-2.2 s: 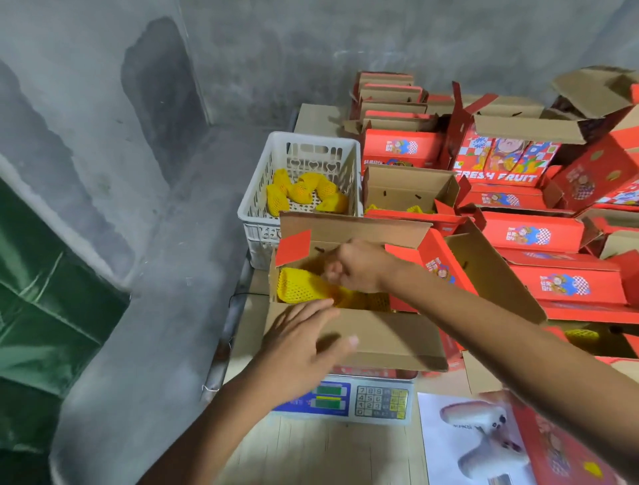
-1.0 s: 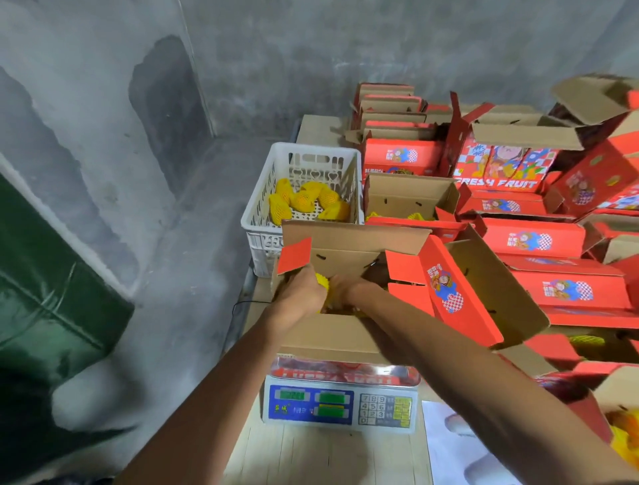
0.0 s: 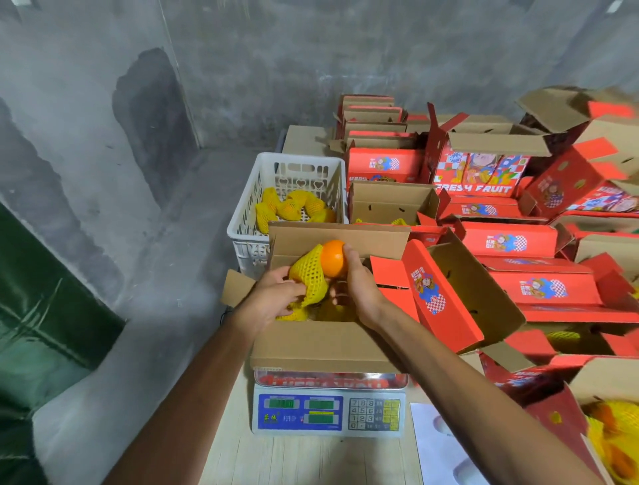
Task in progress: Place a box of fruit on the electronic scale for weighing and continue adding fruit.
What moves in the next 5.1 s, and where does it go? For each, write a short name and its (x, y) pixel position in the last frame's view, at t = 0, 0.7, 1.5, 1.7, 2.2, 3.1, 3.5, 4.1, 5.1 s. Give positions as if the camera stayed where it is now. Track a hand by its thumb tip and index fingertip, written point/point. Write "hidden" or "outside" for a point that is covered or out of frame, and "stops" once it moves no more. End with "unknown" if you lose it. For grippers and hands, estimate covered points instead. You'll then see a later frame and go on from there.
orange fruit in yellow foam net: (319, 268) (313, 269) (300, 270) (303, 269) (319, 275) (315, 278) (324, 280) (317, 275) (316, 303)
left hand: (304, 289)/(306, 273) (303, 275)/(299, 263) (300, 265)/(300, 271) (295, 267)/(302, 268) (309, 270)/(306, 273) (311, 304)/(306, 231) (326, 300)/(310, 241) (318, 286)/(317, 280) (312, 294)/(314, 295)
right hand: (343, 245)/(326, 277) (328, 251)/(335, 269) (315, 267)/(316, 257) (325, 262)/(322, 265) (330, 260)/(345, 276) (318, 269)/(338, 290) (340, 256)/(347, 266) (323, 272)/(316, 253) (309, 303)/(320, 292)

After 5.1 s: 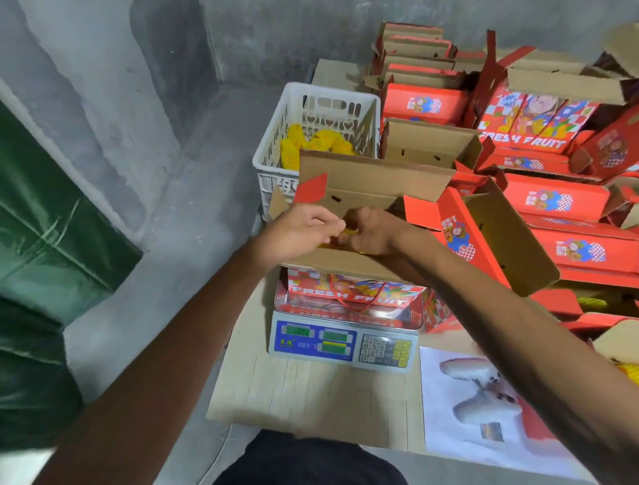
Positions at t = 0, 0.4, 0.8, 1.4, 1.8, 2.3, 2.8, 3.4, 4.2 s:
orange fruit in yellow foam net: (346, 163) (346, 163) (346, 163) (346, 163) (346, 163) (346, 163) (340, 165) (318, 153) (306, 152)
left hand: (341, 224)/(342, 227) (326, 224)/(330, 223) (330, 223)/(330, 212) (329, 143)/(330, 128) (320, 126)/(319, 121) (309, 162)/(308, 159) (308, 168)/(309, 169) (322, 159)/(318, 132) (311, 150)/(299, 154)
right hand: (335, 237)/(345, 228) (345, 227)/(352, 231) (348, 217)/(352, 229) (361, 126)/(359, 141) (343, 130)/(344, 135) (347, 165)/(344, 147) (352, 168)/(346, 152) (308, 144)/(314, 157) (314, 150)/(320, 156)

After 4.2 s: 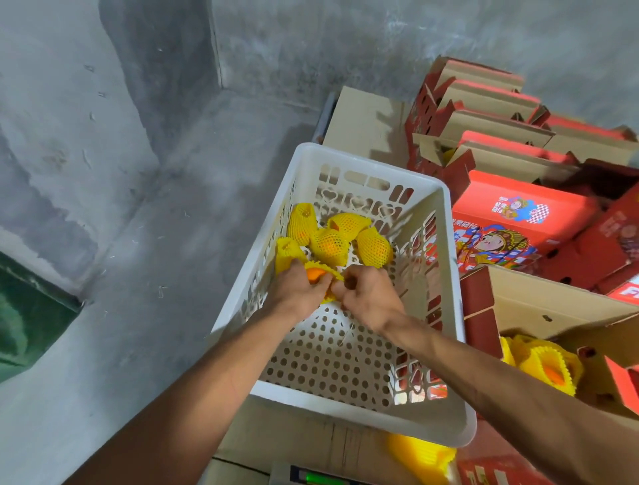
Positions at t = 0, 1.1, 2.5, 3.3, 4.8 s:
orange fruit in yellow foam net: (321, 278) (325, 293) hidden outside hidden
orange fruit in yellow foam net: (289, 255) (347, 257) hidden outside outside
left hand: (330, 274)/(307, 272) (339, 304)/(323, 268) unknown
right hand: (337, 281)/(346, 296) (353, 222)/(346, 263) unknown

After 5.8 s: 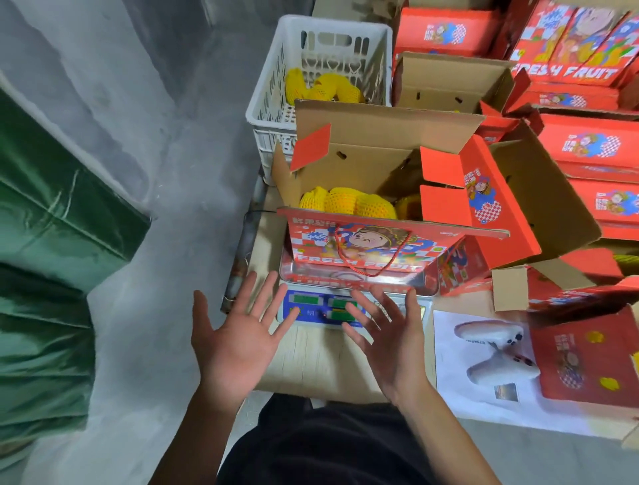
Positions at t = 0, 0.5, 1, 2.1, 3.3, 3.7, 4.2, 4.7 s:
orange fruit in yellow foam net: (319, 94) (319, 94) (319, 94) (319, 94) (315, 121) (312, 133) (319, 79) (363, 68)
orange fruit in yellow foam net: (349, 95) (349, 95) (349, 95) (349, 95) (310, 93) (311, 106) (343, 70) (416, 24)
left hand: (213, 286)/(264, 276) (210, 283)/(263, 274) (305, 183)/(301, 165) (327, 89)/(324, 81) (319, 116)/(312, 113) (314, 128)/(302, 123) (337, 76)/(331, 66) (398, 60)/(375, 50)
right hand: (406, 289)/(369, 288) (402, 289)/(362, 287) (377, 182)/(375, 169) (340, 97)/(345, 88) (314, 81)/(325, 96) (310, 116)/(309, 96) (328, 38)/(344, 79) outside/(408, 28)

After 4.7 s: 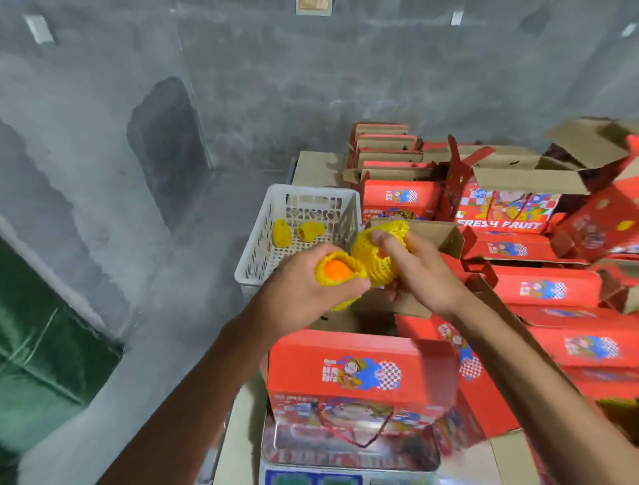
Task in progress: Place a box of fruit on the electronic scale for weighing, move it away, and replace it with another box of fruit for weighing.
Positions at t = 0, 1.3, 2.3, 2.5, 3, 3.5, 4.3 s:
orange fruit in yellow foam net: (339, 275) (325, 378) hidden hidden hidden hidden hidden
orange fruit in yellow foam net: (378, 252) (405, 352) (368, 382) (360, 378) (350, 389) (340, 332) (361, 355)
left hand: (368, 283)/(348, 263) (371, 438)/(359, 405) (352, 422)/(332, 363) (346, 417)/(328, 370) (347, 450)/(341, 407) (354, 371)/(322, 333) (343, 432)/(331, 412)
right hand: (374, 231)/(373, 250) (407, 329)/(397, 344) (387, 380)/(360, 391) (367, 389)/(359, 389) (345, 443)/(365, 414) (390, 437)/(376, 424) (411, 478)/(390, 459)

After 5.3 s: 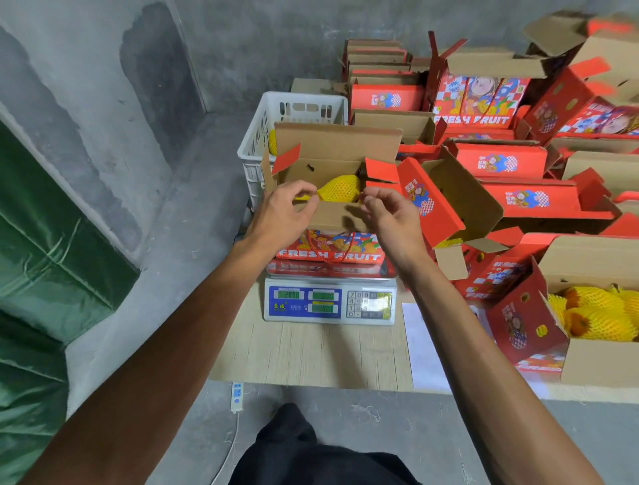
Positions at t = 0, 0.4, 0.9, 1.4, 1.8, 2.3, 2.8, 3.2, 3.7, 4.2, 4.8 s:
red fruit gift box: (332, 202) (332, 202) (331, 202) (337, 196) (334, 196) (332, 197) (332, 203) (333, 200) (332, 203) (336, 203) (344, 85)
left hand: (314, 197)/(316, 192) (320, 190)/(305, 176) (291, 175)/(274, 154) (294, 175)/(284, 159) (286, 172)/(268, 166) (284, 172)/(264, 166) (282, 170)/(262, 184) (224, 159)/(247, 169) (267, 183)/(272, 185) (274, 167)/(283, 176) (268, 47)/(281, 69)
right hand: (368, 200)/(363, 199) (350, 190)/(389, 175) (358, 174)/(393, 154) (364, 178)/(395, 162) (361, 171)/(394, 161) (358, 168)/(393, 162) (357, 178)/(393, 189) (379, 157)/(382, 191) (380, 165)/(385, 192) (384, 166)/(386, 190) (402, 29)/(412, 56)

